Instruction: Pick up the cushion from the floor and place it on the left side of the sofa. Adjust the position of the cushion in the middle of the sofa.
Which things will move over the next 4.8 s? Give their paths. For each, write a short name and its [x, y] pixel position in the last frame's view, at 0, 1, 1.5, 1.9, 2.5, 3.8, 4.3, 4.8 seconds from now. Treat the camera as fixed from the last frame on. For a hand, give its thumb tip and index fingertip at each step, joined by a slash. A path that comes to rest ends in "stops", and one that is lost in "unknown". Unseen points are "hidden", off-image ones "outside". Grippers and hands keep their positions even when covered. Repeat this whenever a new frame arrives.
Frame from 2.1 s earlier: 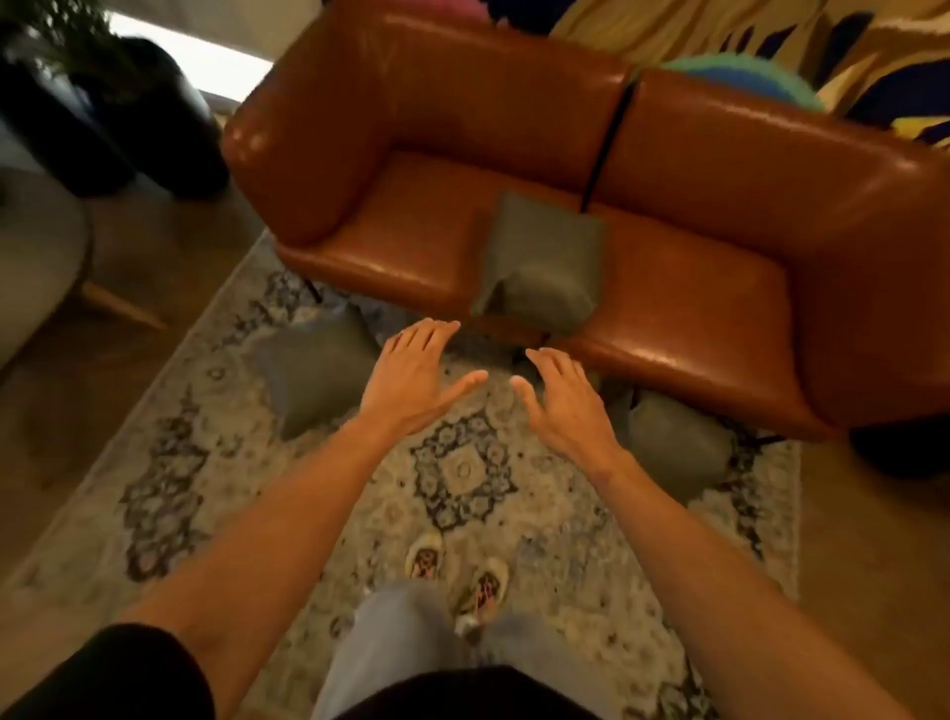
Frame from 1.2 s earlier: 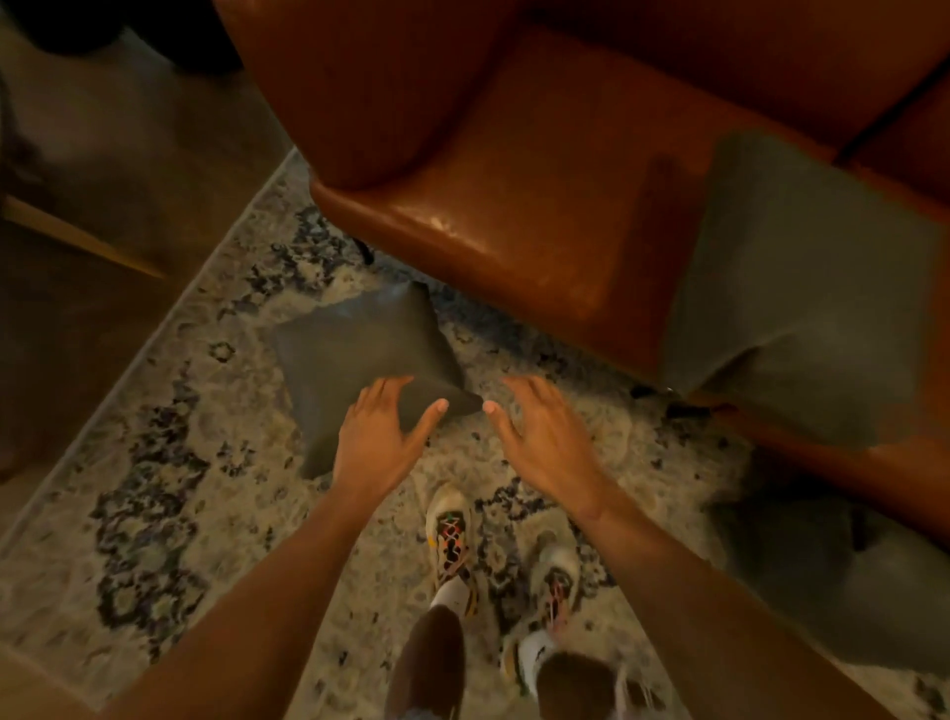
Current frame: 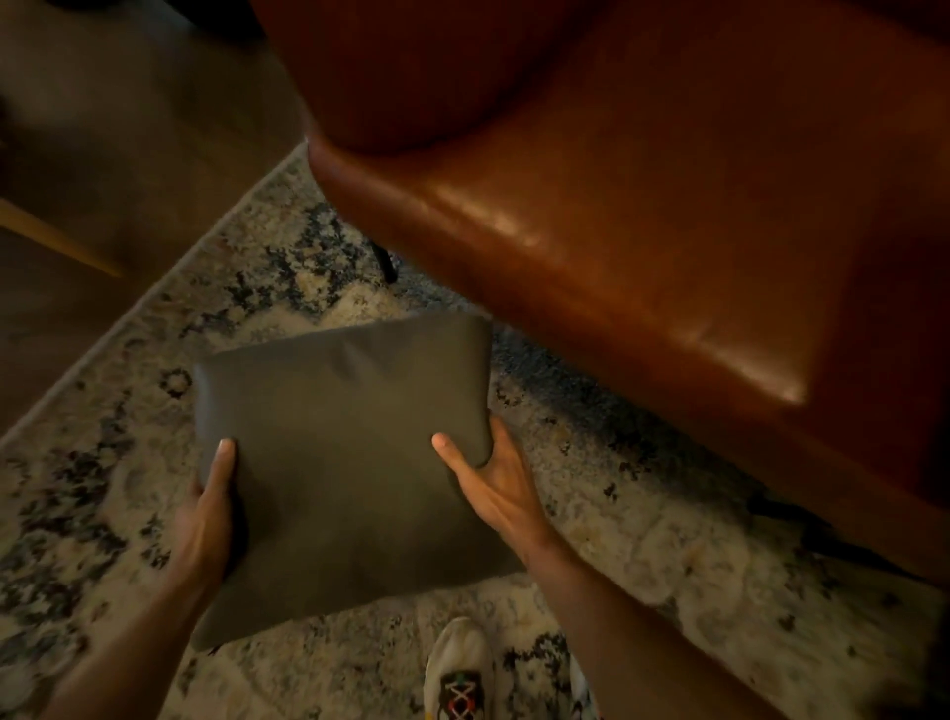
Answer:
grey-green square cushion: [349, 468] outside outside outside outside stops
left hand: [226, 441]/[228, 458] outside outside outside outside/[758, 12] outside outside outside

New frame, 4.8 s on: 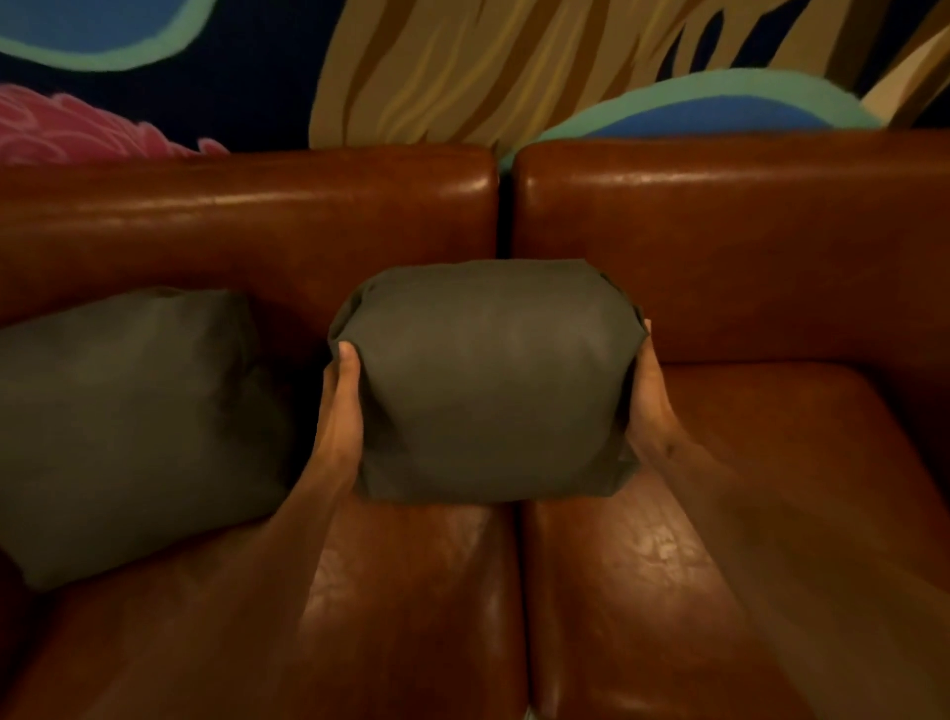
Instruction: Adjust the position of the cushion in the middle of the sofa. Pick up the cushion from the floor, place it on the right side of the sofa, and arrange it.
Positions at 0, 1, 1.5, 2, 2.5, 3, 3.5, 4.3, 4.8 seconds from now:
grey-green square cushion: [493, 380] [468, 381] stops
left hand: [349, 360]/[356, 351] [543, 416]/[507, 408] outside outside outside outside outside [876, 278]/[896, 314] [881, 270]/[859, 308]
right hand: [644, 317]/[609, 325] [747, 445]/[714, 457] outside outside outside outside outside outside outside

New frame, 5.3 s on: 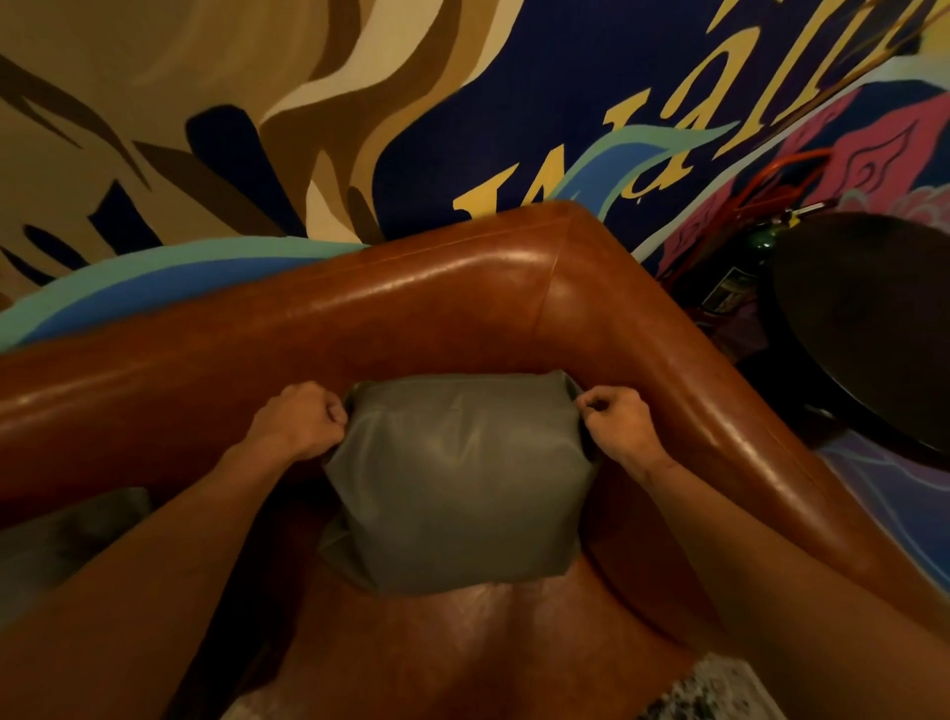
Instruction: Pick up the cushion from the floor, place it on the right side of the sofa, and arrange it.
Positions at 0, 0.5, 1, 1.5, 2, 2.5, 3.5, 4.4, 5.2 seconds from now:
grey-green square cushion: [457, 481] [456, 481] [458, 478] [462, 478] [467, 480] [451, 480] [442, 478] [446, 465] [452, 466]
left hand: [327, 426]/[342, 431] [342, 436]/[337, 443] [337, 446]/[335, 436] [332, 443]/[332, 444] [344, 425]/[350, 424] [318, 439]/[326, 423] [310, 403]/[302, 418] [315, 369]/[317, 365] [293, 365]/[277, 349]
right hand: [588, 411]/[573, 413] [576, 424]/[578, 430] [607, 384]/[602, 391] [603, 369]/[604, 386] [393, 363]/[383, 362] [342, 422]/[335, 432] [335, 428]/[342, 417] [517, 396]/[528, 376] [601, 343]/[611, 356]

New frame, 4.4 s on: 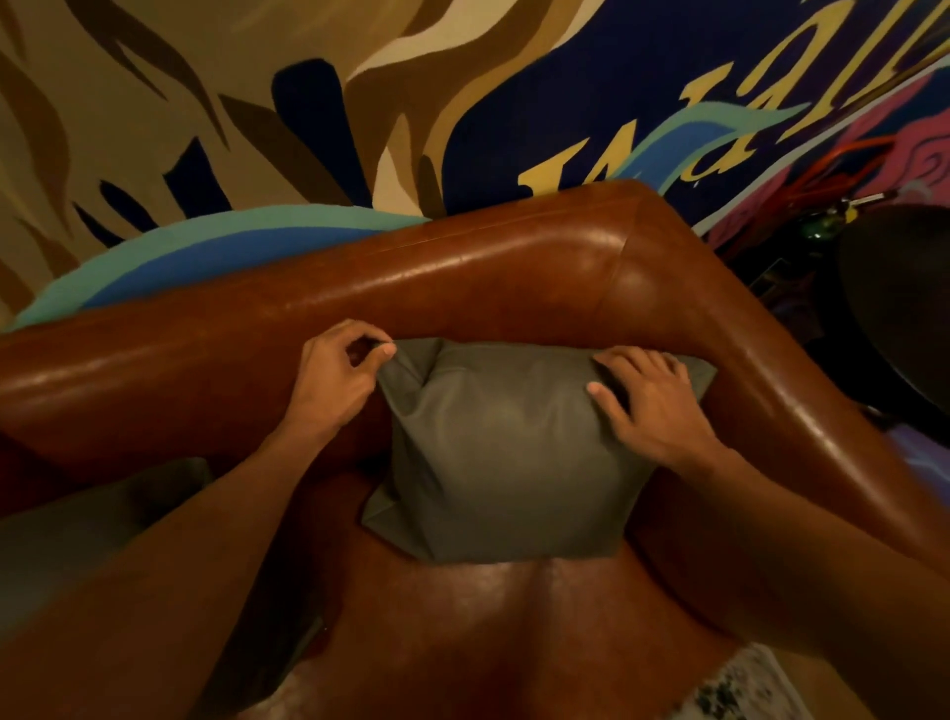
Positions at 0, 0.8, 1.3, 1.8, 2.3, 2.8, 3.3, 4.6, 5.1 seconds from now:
grey-green square cushion: [520, 450] [501, 445] [490, 424] [490, 421] [495, 434] [494, 423] [493, 416] [497, 416] [505, 415]
left hand: [388, 346]/[391, 342] [371, 340]/[353, 324] [523, 433]/[529, 377] [487, 396]/[466, 341] [539, 428]/[542, 377] [500, 400]/[496, 345] [520, 529]/[522, 465] [480, 485]/[470, 409] [517, 476]/[492, 407]
right hand: [594, 382]/[599, 362] [682, 331]/[686, 345] [531, 413]/[538, 362] [568, 394]/[588, 350] [544, 417]/[553, 368] [577, 395]/[594, 348] [592, 421]/[620, 376] [594, 476]/[623, 418] [573, 458]/[586, 418]

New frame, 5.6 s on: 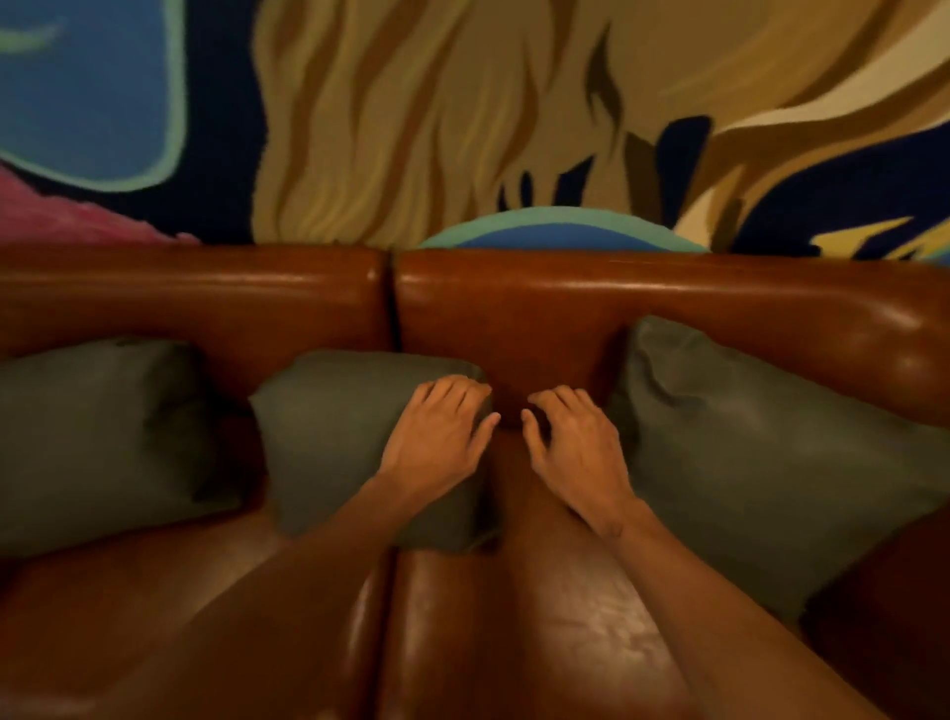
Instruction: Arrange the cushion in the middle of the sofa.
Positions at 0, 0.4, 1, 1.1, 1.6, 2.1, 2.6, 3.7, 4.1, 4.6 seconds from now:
grey-green square cushion: [364, 445] [408, 460] [425, 482] [424, 489] [435, 495] [433, 481] [419, 467] [411, 464] [396, 468] [379, 470]
left hand: [493, 414]/[481, 393] [270, 369]/[275, 358] [259, 381]/[262, 375] [254, 380]/[259, 378] [271, 395]/[277, 390] [257, 352]/[242, 353] [249, 319]/[250, 341] [346, 347]/[358, 335] [456, 407]/[463, 404] [439, 401]/[433, 404]
right hand: [530, 414]/[534, 407] [328, 378]/[329, 372] [277, 373]/[276, 384] [273, 372]/[275, 384] [290, 376]/[285, 374] [275, 363]/[284, 356] [279, 335]/[281, 342] [394, 351]/[392, 353] [477, 414]/[475, 410] [474, 427]/[480, 428]

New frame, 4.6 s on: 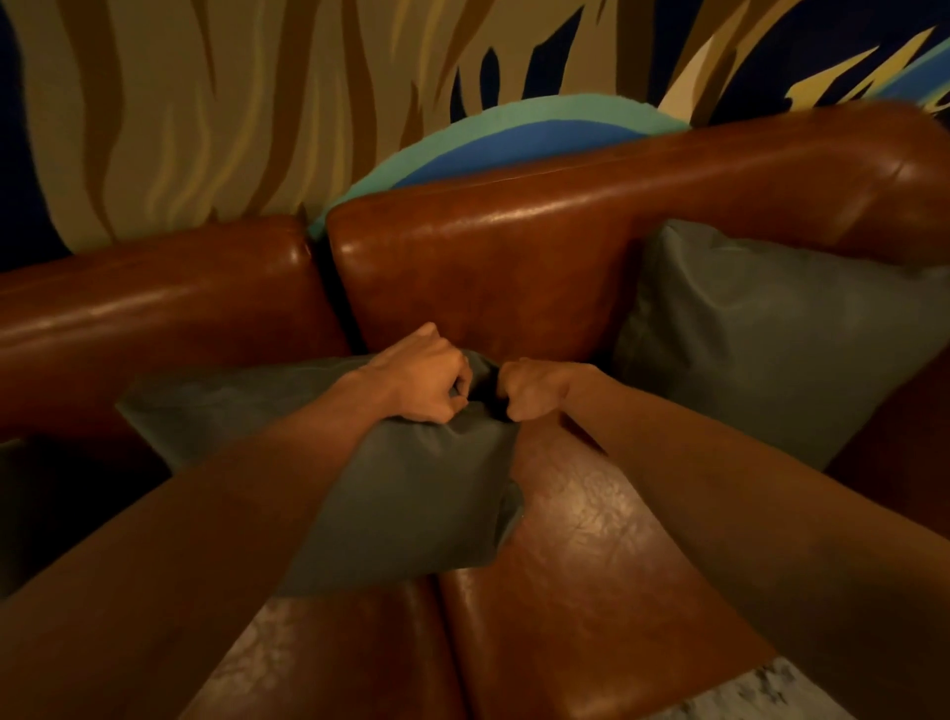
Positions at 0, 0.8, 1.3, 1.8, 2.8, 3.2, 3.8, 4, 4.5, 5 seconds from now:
grey-green square cushion: [364, 475] [374, 473] [374, 461] [401, 454] [372, 474] [377, 461] [379, 442] [382, 443] [389, 450] [388, 456]
left hand: [463, 395]/[455, 401] [467, 361]/[462, 359] [459, 332]/[455, 331] [384, 367]/[357, 349] [226, 376]/[207, 387] [362, 462]/[348, 407] [356, 429]/[324, 375] [316, 432]/[269, 378] [386, 459]/[363, 406] [321, 460]/[267, 418]
right hand: [508, 409]/[515, 408] [529, 352]/[534, 346] [530, 312]/[509, 305] [510, 310]/[518, 318] [482, 355]/[492, 321] [377, 458]/[362, 398] [385, 413]/[389, 355] [443, 383]/[461, 329] [404, 428]/[399, 373] [484, 399]/[506, 352]

